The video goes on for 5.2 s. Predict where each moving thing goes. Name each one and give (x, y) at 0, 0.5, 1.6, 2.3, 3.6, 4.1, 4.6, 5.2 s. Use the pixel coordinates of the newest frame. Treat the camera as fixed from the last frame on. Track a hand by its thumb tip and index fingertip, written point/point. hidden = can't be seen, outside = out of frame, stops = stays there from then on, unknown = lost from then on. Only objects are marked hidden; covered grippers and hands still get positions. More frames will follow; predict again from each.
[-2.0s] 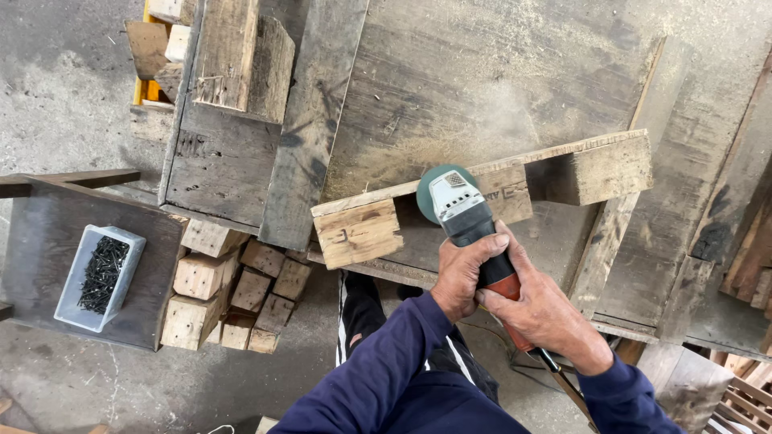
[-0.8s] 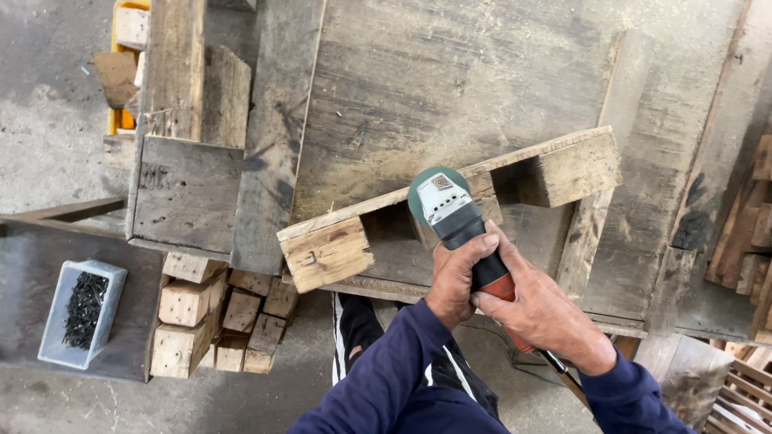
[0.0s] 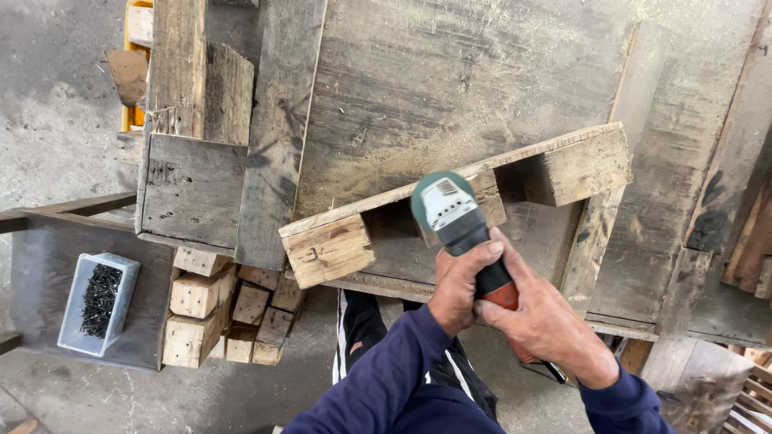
angle grinder with green sanding disc: (467, 239) (446, 242) (383, 329) (332, 352) (384, 343) (368, 318) (343, 321) (322, 306)
left hand: (493, 246)/(493, 240) (472, 249)/(475, 244) (404, 347)/(406, 335) (352, 362)/(355, 343) (403, 363)/(406, 347) (385, 338)/(388, 325) (365, 333)/(370, 320) (341, 325)/(349, 314)
right hand: (479, 306)/(495, 222) (458, 309)/(476, 228) (386, 395)/(419, 316) (353, 416)/(356, 331) (381, 412)/(415, 337) (369, 387)/(403, 313) (346, 392)/(376, 304) (329, 377)/(356, 295)

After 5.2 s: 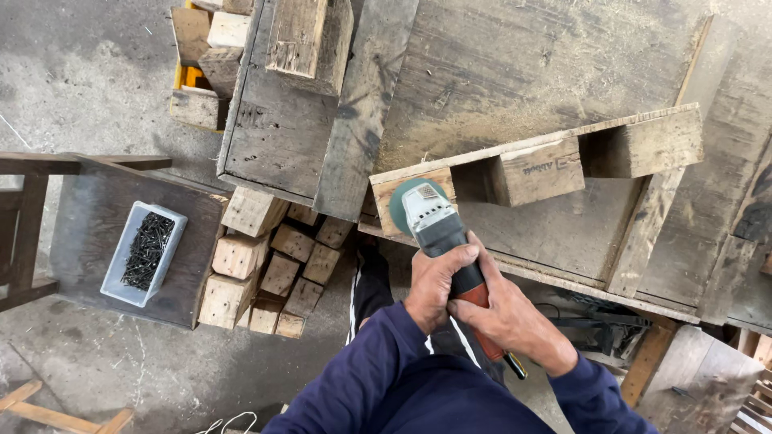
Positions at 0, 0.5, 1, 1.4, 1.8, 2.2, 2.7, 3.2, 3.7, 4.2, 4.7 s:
angle grinder with green sanding disc: (444, 240) (431, 258) (421, 276) (421, 279) (430, 282) (467, 283) (492, 279) (546, 266) (543, 228) (554, 234) (559, 242)
left hand: (470, 255)/(470, 249) (458, 265)/(458, 258) (448, 280)/(444, 266) (448, 285)/(446, 274) (460, 289)/(455, 275) (495, 291)/(488, 276) (520, 285)/(515, 273) (578, 284)/(569, 273) (574, 241)/(568, 239) (584, 245)/(577, 241) (588, 246)/(577, 240)
right hand: (458, 307)/(475, 233) (450, 327)/(460, 242) (438, 342)/(446, 259) (444, 345)/(448, 260) (452, 349)/(456, 262) (486, 347)/(490, 265) (520, 344)/(514, 266) (564, 334)/(574, 261) (550, 293)/(572, 224) (577, 299)/(577, 224) (581, 304)/(581, 230)

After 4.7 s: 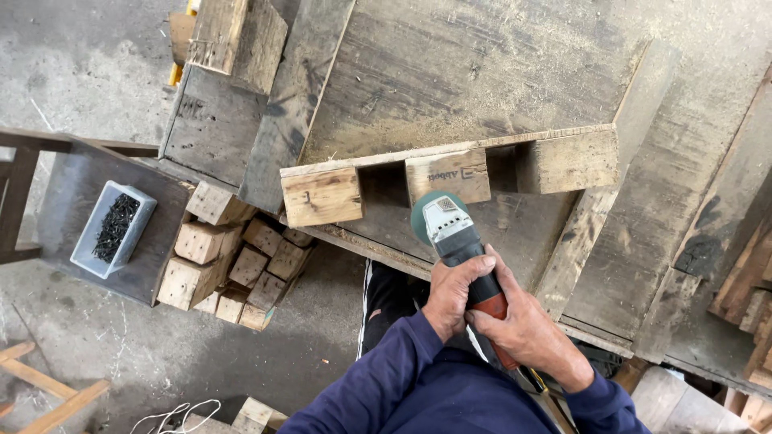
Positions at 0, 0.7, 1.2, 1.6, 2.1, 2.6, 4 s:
angle grinder with green sanding disc: (462, 252) (433, 227) (453, 255) (454, 269) (491, 257) (528, 249) (524, 233)
left hand: (486, 258)/(484, 252) (454, 243)/(455, 241) (478, 270)/(477, 264) (480, 281)/(478, 273) (517, 272)/(513, 264) (553, 265)/(550, 256) (547, 249)/(544, 246)
right hand: (468, 315)/(489, 243) (438, 295)/(466, 231) (456, 317)/(480, 245) (463, 331)/(479, 257) (488, 315)/(517, 248) (519, 305)/(557, 254) (518, 289)/(555, 235)

